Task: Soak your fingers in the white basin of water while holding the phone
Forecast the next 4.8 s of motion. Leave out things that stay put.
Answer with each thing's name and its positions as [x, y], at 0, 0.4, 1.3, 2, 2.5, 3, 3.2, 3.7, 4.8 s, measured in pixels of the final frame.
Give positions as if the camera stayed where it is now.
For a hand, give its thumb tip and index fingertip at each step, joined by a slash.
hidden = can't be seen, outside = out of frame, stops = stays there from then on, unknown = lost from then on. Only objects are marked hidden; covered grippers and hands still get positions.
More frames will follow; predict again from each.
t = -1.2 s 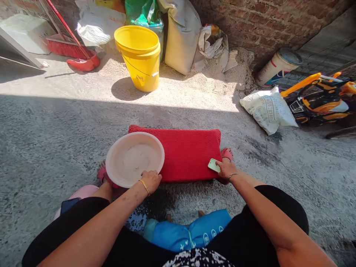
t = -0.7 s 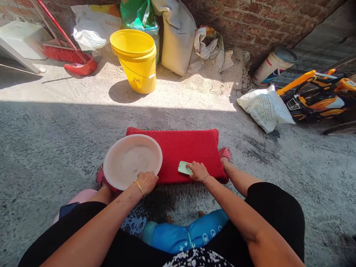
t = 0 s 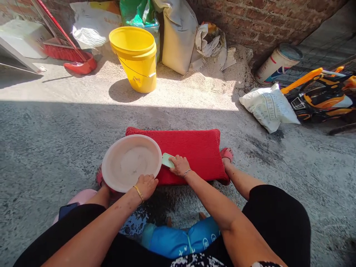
pale green scrub brush: [169, 160] [223, 158] [187, 134] [178, 163] [176, 156] [203, 151] [170, 147] [214, 152] [169, 184]
right hand: [173, 168]/[172, 159] [220, 163]/[223, 157] [184, 139]/[183, 133] [183, 172]/[182, 162] [174, 162]/[177, 154] [198, 155]/[203, 150] [168, 154]/[171, 146] [207, 157]/[212, 152] [177, 191]/[170, 182]

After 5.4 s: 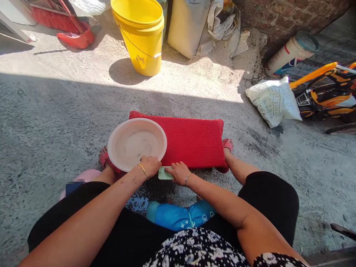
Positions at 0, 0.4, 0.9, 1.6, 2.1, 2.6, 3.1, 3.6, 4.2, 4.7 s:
pale green scrub brush: [166, 173] [222, 173] [175, 154] [211, 155] [228, 157] [230, 149] [214, 144] [172, 145] [177, 142] [220, 141]
left hand: [157, 167]/[159, 168] [159, 167]/[160, 170] [159, 166]/[160, 168] [160, 166]/[160, 166] [161, 166]/[161, 165] [160, 165]/[160, 165] [158, 166]/[159, 168] [158, 164]/[161, 166] [156, 164]/[159, 166] [157, 161]/[159, 160]
right hand: [175, 179]/[168, 169] [226, 177]/[219, 169] [181, 160]/[175, 148] [219, 160]/[212, 150] [231, 159]/[228, 153] [232, 154]/[231, 146] [212, 150]/[210, 139] [174, 151]/[170, 140] [180, 148]/[177, 137] [216, 145]/[220, 138]

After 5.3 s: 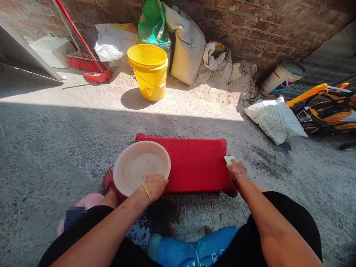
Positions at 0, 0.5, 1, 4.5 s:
pale green scrub brush: [230, 160] [169, 142] [215, 148] [202, 163]
left hand: [162, 186]/[164, 185] [160, 187]/[162, 188] [160, 190]/[163, 191] [146, 175]/[146, 168]
right hand: [224, 163]/[227, 159] [170, 149]/[170, 143] [211, 152]/[215, 148] [156, 166]/[158, 167]

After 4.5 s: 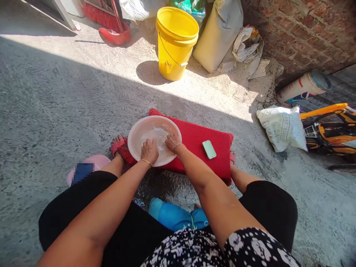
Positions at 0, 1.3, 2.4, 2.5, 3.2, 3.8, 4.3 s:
pale green scrub brush: [209, 149] [209, 149] [226, 153] [233, 155] [231, 150] [185, 125] hidden
left hand: [157, 147]/[157, 141] [170, 143]/[171, 138] [171, 149]/[171, 145] [171, 149]/[171, 145] [173, 149]/[174, 146] [168, 150]/[170, 148] [172, 150]/[173, 149]
right hand: [166, 142]/[166, 144] [177, 142]/[173, 139] [226, 157]/[226, 152] [233, 157]/[234, 154] [228, 153]/[230, 150] [185, 131]/[186, 126] unknown

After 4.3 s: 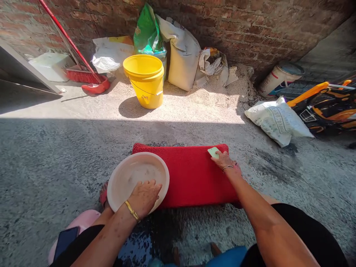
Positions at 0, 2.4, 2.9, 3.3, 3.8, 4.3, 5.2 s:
pale green scrub brush: hidden hidden [174, 211] [203, 207] [202, 204] [183, 203] [216, 184]
left hand: [156, 196]/[159, 191] [157, 198]/[160, 192] [156, 200]/[158, 193] [155, 199]/[157, 193] [157, 199]/[159, 194] [162, 203]/[163, 200] [216, 189]/[208, 173]

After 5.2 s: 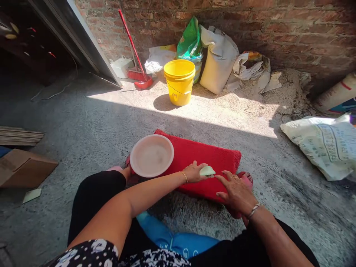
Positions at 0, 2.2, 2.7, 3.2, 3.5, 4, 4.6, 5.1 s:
pale green scrub brush: [207, 171] [200, 186] [192, 192] [196, 184] [186, 159] [201, 164] [204, 156] [226, 170]
left hand: [207, 177]/[206, 164] [203, 195]/[201, 183] [193, 203]/[193, 188] [196, 194]/[197, 181] [190, 166]/[188, 158] [201, 171]/[201, 164] [206, 163]/[205, 156] [225, 175]/[226, 168]

